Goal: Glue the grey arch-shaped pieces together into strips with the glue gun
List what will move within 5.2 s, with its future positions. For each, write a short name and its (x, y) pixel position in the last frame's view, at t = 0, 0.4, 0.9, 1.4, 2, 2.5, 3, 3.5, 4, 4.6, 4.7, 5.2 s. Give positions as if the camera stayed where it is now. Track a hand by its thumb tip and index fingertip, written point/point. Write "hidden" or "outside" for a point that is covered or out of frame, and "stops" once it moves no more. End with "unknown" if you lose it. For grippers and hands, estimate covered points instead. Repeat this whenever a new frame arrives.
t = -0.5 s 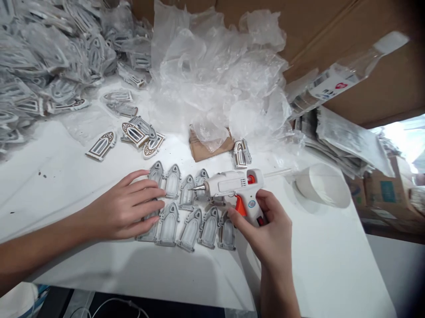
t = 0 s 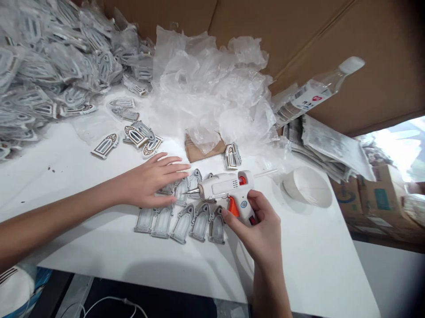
white hot glue gun with orange trigger: (234, 188) (236, 190) (237, 191) (240, 190) (239, 190) (238, 188) (235, 186) (227, 185) stops
left hand: (175, 198)/(188, 177) (171, 217)/(185, 187) (168, 218)/(180, 196) (170, 219)/(184, 197) (170, 218)/(185, 197) (167, 224)/(184, 198) (167, 225)/(182, 203) (165, 230)/(185, 214) (165, 211)/(181, 195) (165, 204)/(177, 189) (165, 205)/(177, 190) (165, 208)/(177, 197)
right hand: (223, 207)/(238, 198) (225, 209)/(241, 200) (226, 210)/(243, 201) (227, 209)/(243, 200) (227, 209)/(244, 200) (228, 204)/(247, 196) (224, 203)/(243, 196) (219, 200)/(239, 196) stops

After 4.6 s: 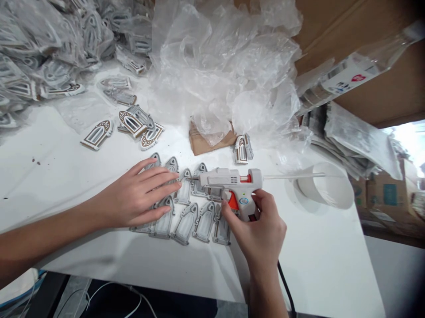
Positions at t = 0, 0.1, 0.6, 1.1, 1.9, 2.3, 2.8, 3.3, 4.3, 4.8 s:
white hot glue gun with orange trigger: (234, 183) (234, 183) (234, 183) (235, 183) (238, 185) (240, 189) (238, 192) (233, 193) stops
left hand: (166, 203)/(180, 186) (166, 204)/(180, 187) (166, 208)/(180, 195) (167, 210)/(180, 198) (168, 211)/(179, 199) (167, 215)/(176, 204) stops
right hand: (226, 198)/(248, 195) (225, 199)/(248, 196) (227, 199)/(249, 196) (228, 198)/(250, 197) (228, 201)/(251, 197) (235, 207)/(252, 199) (234, 210)/(250, 201) stops

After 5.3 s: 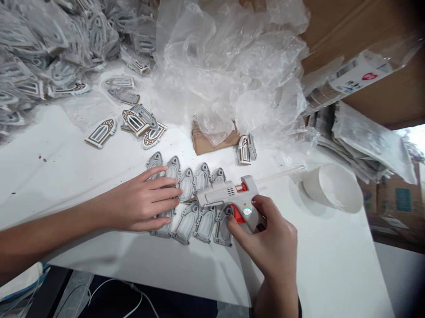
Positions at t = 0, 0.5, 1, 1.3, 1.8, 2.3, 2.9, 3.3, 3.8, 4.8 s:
white hot glue gun with orange trigger: (234, 196) (268, 187) (274, 176) (261, 179) (255, 181) (252, 180) (253, 184) (254, 183) (261, 184) (251, 188)
left hand: (168, 215)/(178, 204) (177, 214)/(187, 202) (196, 217)/(207, 193) (191, 220)/(207, 201) (189, 220)/(209, 205) (189, 221)/(208, 204) (189, 222)/(208, 204) (189, 221)/(207, 203) (190, 219)/(203, 203) (191, 215)/(200, 201)
right hand: (234, 214)/(248, 202) (251, 208)/(275, 197) (254, 198)/(280, 186) (251, 198)/(270, 187) (251, 199)/(267, 188) (250, 198)/(266, 188) (252, 198)/(271, 189) (253, 198)/(272, 190) (254, 203)/(272, 190) (252, 207)/(266, 193)

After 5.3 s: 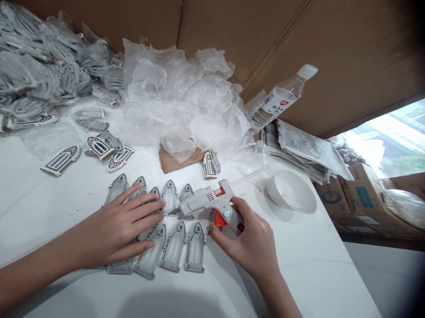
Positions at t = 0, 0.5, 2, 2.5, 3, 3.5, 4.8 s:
white hot glue gun with orange trigger: (214, 201) (240, 191) (231, 194) stops
left hand: (153, 237)/(164, 219) (163, 241)/(175, 219) (186, 254)/(195, 225) stops
right hand: (214, 219)/(228, 204) (233, 210)/(253, 198) (226, 215)/(244, 202) (226, 213)/(244, 201) (229, 210)/(249, 202) stops

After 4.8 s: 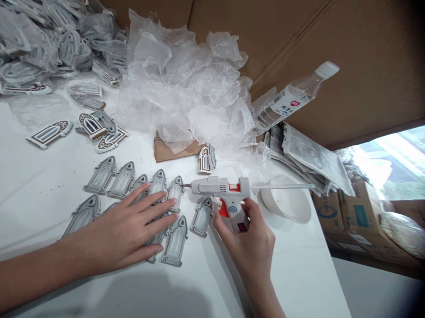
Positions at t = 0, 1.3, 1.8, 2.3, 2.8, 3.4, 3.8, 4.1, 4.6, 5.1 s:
white hot glue gun with orange trigger: (224, 192) (221, 201) (224, 201) (233, 198) (245, 196) (266, 211) (267, 219) (259, 224) (252, 225) (253, 224)
left hand: (164, 245)/(177, 217) (159, 233)/(167, 212) (160, 233)/(168, 211) (160, 234)/(168, 212) (153, 267)/(161, 256) (175, 298)/(181, 271) (194, 275)/(195, 256) (195, 268)/(197, 252) (192, 266)/(195, 253) (192, 265)/(194, 253)
right hand: (218, 207)/(239, 202) (223, 220)/(234, 207) (220, 218)/(237, 208) (227, 217)/(245, 207) (233, 215)/(251, 206) (254, 232)/(275, 223) (260, 239)/(276, 229) (254, 240)/(274, 233) (248, 241)/(266, 232) (250, 240)/(266, 231)

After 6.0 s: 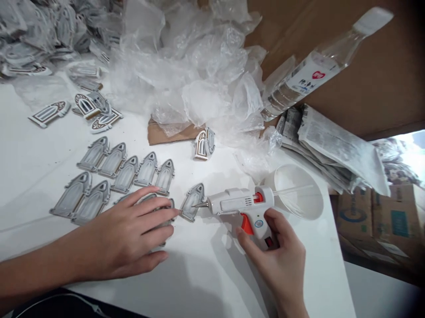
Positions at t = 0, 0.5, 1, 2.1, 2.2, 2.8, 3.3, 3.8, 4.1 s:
white hot glue gun with orange trigger: (248, 205) (255, 199) (252, 197) (207, 171) (196, 166) (150, 156) (150, 159) stops
left hand: (166, 247)/(173, 233) (89, 157)/(84, 154) (82, 148)/(81, 153) (83, 151)/(85, 154) (78, 154)/(84, 151) (57, 158)/(69, 151) (64, 162)/(77, 153) (65, 163)/(80, 153) (66, 163)/(82, 153)
right hand: (239, 224)/(257, 213) (239, 220)/(261, 208) (237, 219)/(258, 207) (187, 197)/(218, 183) (174, 190)/(206, 178) (131, 171)/(161, 167) (134, 173)/(158, 167) stops

